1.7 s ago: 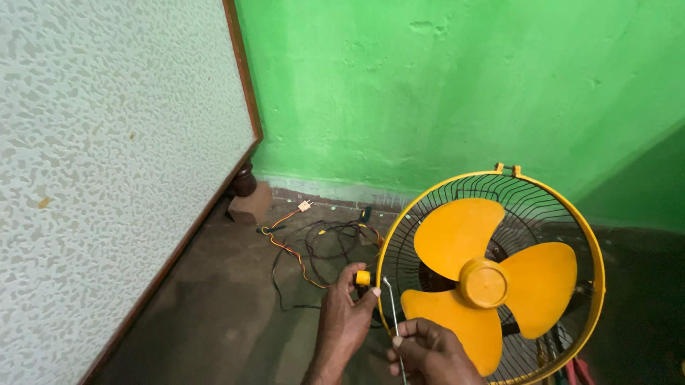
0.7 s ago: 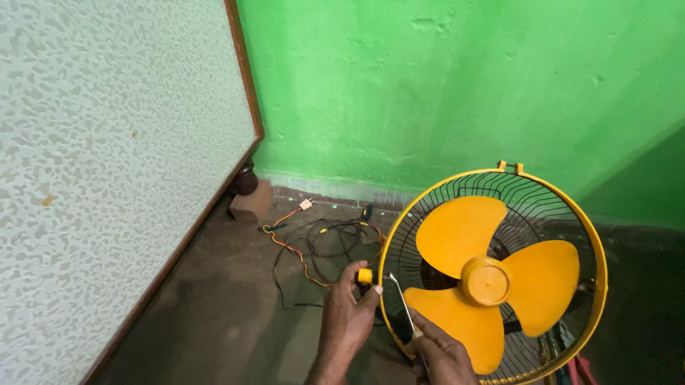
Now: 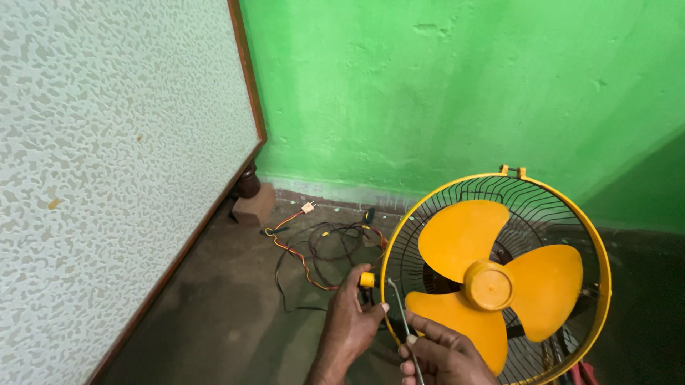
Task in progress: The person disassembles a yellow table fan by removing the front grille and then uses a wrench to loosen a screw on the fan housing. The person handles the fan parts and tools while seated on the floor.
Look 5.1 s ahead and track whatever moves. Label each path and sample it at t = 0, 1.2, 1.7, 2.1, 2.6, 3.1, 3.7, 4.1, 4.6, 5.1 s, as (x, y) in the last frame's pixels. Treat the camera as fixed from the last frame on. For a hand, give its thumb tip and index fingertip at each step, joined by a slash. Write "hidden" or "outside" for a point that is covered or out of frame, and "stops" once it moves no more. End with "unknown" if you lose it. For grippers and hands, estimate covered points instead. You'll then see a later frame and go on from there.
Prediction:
left hand: (385, 307)/(368, 266) (385, 306)/(368, 266) (385, 306)/(368, 266) (385, 307)/(368, 266) (385, 307)/(367, 266) (386, 307)/(368, 266) (386, 307)/(368, 268) (364, 282)/(362, 277) stops
right hand: (413, 341)/(405, 319) (402, 352)/(397, 348) (411, 339)/(400, 340) (397, 348)/(389, 344) (403, 348)/(396, 351) (402, 339)/(389, 341) (403, 353)/(400, 358) (406, 345)/(397, 352) (399, 355)/(393, 358) (414, 331)/(400, 340)

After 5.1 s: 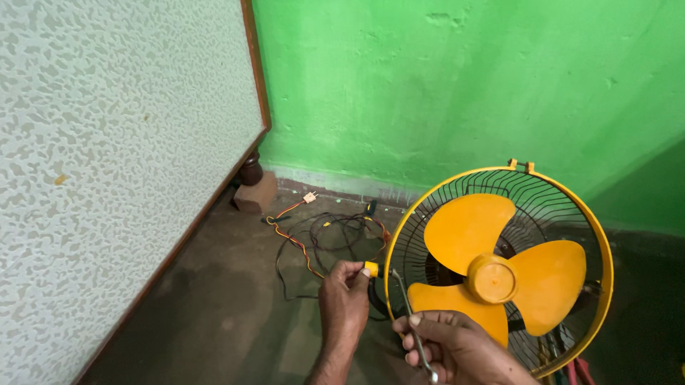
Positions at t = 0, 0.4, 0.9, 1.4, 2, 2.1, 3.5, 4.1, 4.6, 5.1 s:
silver metal ring wrench: (414, 324) (399, 329) (415, 327) (414, 325) (402, 329) (400, 331) (427, 296) (420, 297) (397, 324) (411, 322)
right hand: (417, 321)/(401, 329) (396, 343)/(394, 348) (416, 331)/(405, 336) (415, 329)/(402, 326) (401, 340)/(394, 323) (399, 345)/(394, 327) (428, 305)/(423, 291) (415, 309)/(412, 289) (398, 353)/(390, 340) (408, 346)/(398, 328)

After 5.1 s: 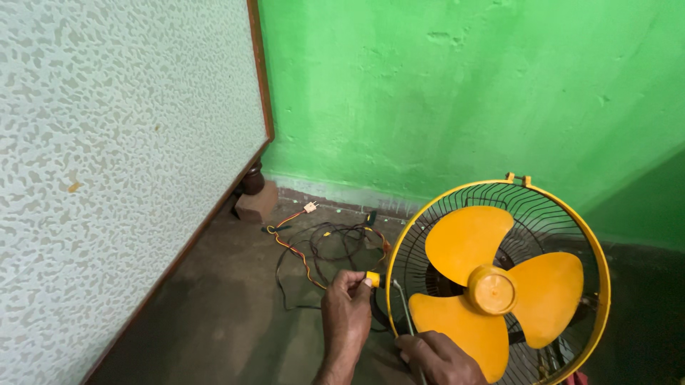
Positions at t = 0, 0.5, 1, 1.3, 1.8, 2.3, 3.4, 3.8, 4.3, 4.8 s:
right hand: (409, 358)/(400, 340) (435, 336)/(419, 332) (431, 345)/(419, 333) (420, 348)/(407, 330) (420, 325)/(409, 326) (404, 355)/(394, 349) (406, 356)/(396, 354) (414, 339)/(401, 343) (409, 359)/(403, 363) (413, 337)/(405, 346)

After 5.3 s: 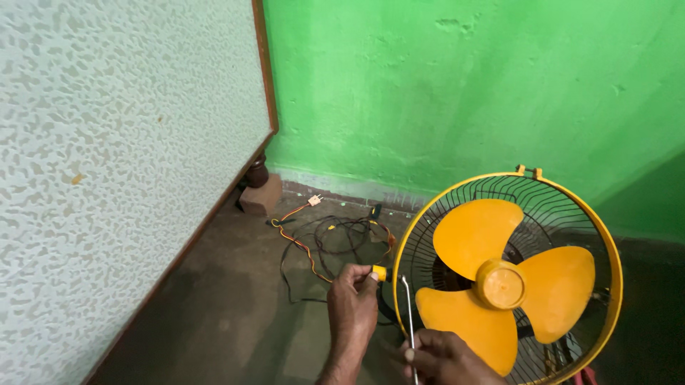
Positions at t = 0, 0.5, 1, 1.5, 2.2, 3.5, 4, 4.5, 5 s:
silver metal ring wrench: (412, 336) (415, 326) (413, 331) (409, 324) (409, 327) (425, 323) (430, 311) (409, 329) (415, 330)
right hand: (408, 355)/(406, 357) (413, 336)/(412, 346) (413, 351)/(410, 355) (409, 326)/(401, 337) (404, 334)/(408, 342) (419, 309)/(411, 321) (420, 296)/(414, 315) (403, 331)/(405, 340) (409, 333)/(413, 347)

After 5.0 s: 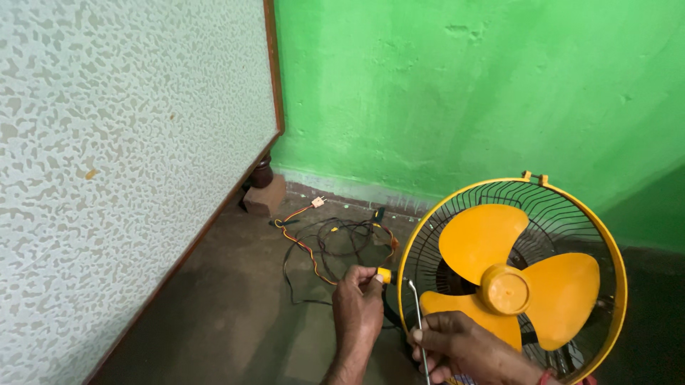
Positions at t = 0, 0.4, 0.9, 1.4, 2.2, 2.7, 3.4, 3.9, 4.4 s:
silver metal ring wrench: (421, 333) (431, 329) (427, 322) (418, 331) (424, 331) (430, 326) (432, 311) (428, 311) (417, 330)
right hand: (415, 336)/(418, 350) (425, 316)/(417, 329) (420, 308)/(416, 323) (415, 328)/(413, 338) (421, 329)/(422, 343) (427, 314)/(423, 330) (422, 296)/(421, 316) (418, 298)/(415, 317) (411, 334)/(416, 346)

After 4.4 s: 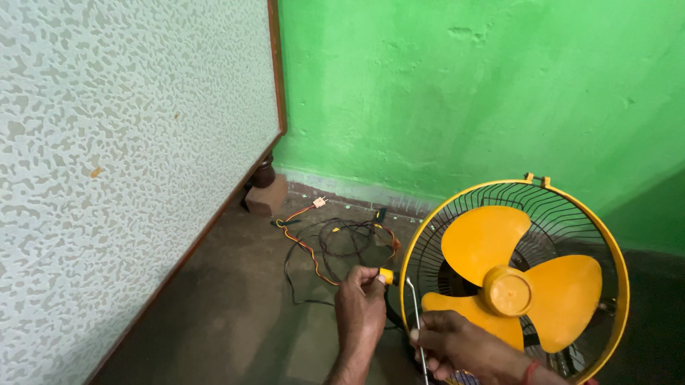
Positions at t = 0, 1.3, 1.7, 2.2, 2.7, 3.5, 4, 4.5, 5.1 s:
silver metal ring wrench: (418, 332) (432, 324) (429, 325) (434, 318) (418, 331) (425, 331) (433, 318) (420, 331) (426, 331)
right hand: (413, 335)/(417, 347) (427, 312)/(422, 327) (423, 311)/(420, 326) (424, 301)/(423, 320) (412, 336)/(416, 348) (420, 327)/(420, 340) (424, 304)/(423, 320) (415, 335)/(417, 348) (421, 331)/(424, 346)

